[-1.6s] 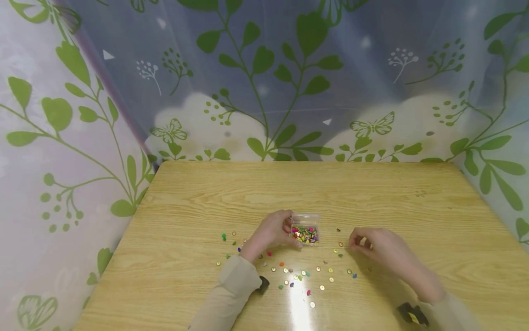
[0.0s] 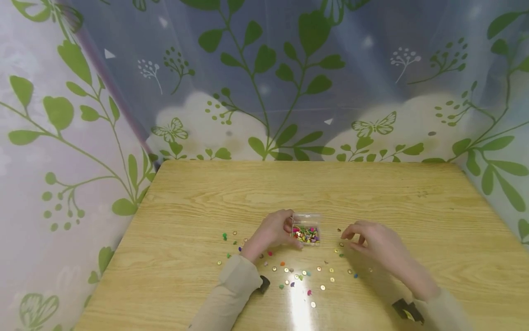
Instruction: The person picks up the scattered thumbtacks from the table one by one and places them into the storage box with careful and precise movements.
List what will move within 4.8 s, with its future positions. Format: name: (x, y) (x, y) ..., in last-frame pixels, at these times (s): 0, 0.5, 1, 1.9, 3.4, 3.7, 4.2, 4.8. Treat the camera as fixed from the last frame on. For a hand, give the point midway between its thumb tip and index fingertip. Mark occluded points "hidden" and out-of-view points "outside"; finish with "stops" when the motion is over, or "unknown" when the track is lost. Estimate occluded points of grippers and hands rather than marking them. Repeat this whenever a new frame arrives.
gold thumbtack: (370, 270) (369, 271) (368, 272) (329, 239) hidden hidden hidden hidden
dark metallic thumbtack: (339, 230) (339, 230) (339, 230) hidden (335, 229) (335, 230) (320, 227) (317, 222)
right hand: (341, 238) (360, 265) (362, 266) (326, 236) (334, 227) (334, 227) (320, 226) (318, 222)

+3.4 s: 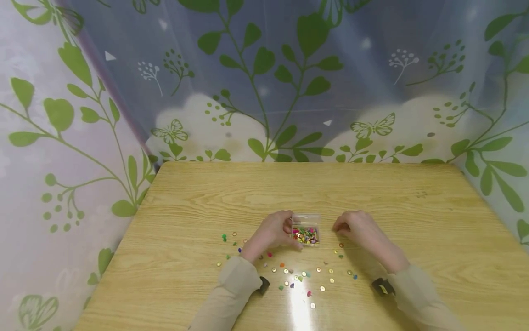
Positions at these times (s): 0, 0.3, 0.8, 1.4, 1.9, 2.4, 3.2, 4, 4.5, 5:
dark metallic thumbtack: (335, 230) (334, 231) (319, 228) (316, 223) hidden hidden hidden hidden hidden hidden
red-rimmed thumbtack: (341, 246) (341, 246) (341, 246) (341, 246) (341, 246) (338, 243) (314, 226) (313, 230) hidden hidden
right hand: (333, 228) (334, 228) (320, 226) (318, 222) (335, 237) (335, 240) (312, 225) (314, 227) (331, 244) (334, 246)

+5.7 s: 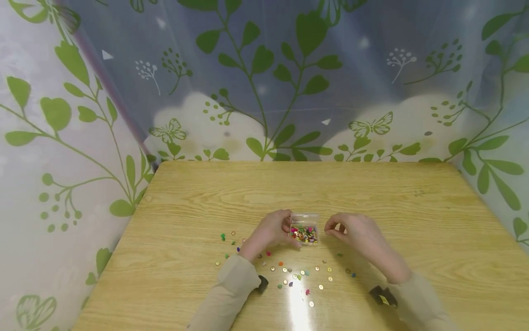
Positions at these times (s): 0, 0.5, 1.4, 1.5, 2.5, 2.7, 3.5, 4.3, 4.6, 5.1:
yellow-gold thumbtack: (326, 230) (306, 228) hidden hidden hidden hidden hidden hidden hidden hidden
green thumbtack: (340, 256) (340, 256) (340, 256) (340, 256) (329, 241) (320, 232) hidden hidden hidden hidden
blue thumbtack: (354, 275) (354, 275) (354, 275) (354, 275) (354, 275) (354, 275) (354, 275) (351, 272) (350, 271) (347, 257)
right hand: (324, 228) (306, 225) (329, 242) (332, 247) (327, 237) (319, 231) (330, 235) (342, 267) (345, 269) (345, 254)

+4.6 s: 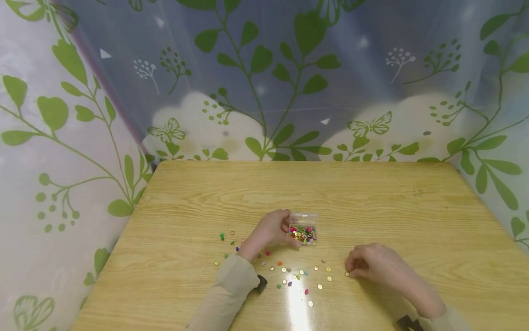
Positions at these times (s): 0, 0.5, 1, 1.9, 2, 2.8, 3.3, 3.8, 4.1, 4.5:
blue thumbtack: (350, 270) (347, 257) (325, 232) hidden hidden hidden hidden hidden hidden hidden
gold thumbtack: (347, 274) (347, 274) (347, 274) (347, 274) (346, 271) (340, 256) (322, 230) (306, 226) hidden hidden
right hand: (345, 269) (345, 253) (326, 232) (332, 256) (336, 265) (337, 249) (320, 228) (307, 224) (319, 238) (319, 256)

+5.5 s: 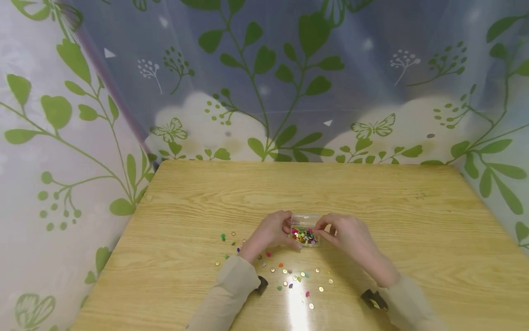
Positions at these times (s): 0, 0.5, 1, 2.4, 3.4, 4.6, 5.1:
gold thumbtack: (330, 271) (330, 271) (328, 273) (306, 228) hidden hidden hidden
gold thumbtack: (331, 281) (331, 281) (331, 281) (331, 281) hidden (328, 275) (312, 238)
right hand: (314, 229) (320, 237) (326, 269) (305, 226) (323, 282) (324, 267) (310, 236)

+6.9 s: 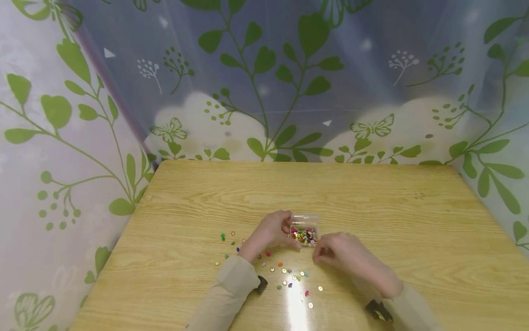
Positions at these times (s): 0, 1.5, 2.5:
gold thumbtack: (320, 288) (320, 288) (319, 275)
right hand: (314, 253) (310, 261) (316, 266)

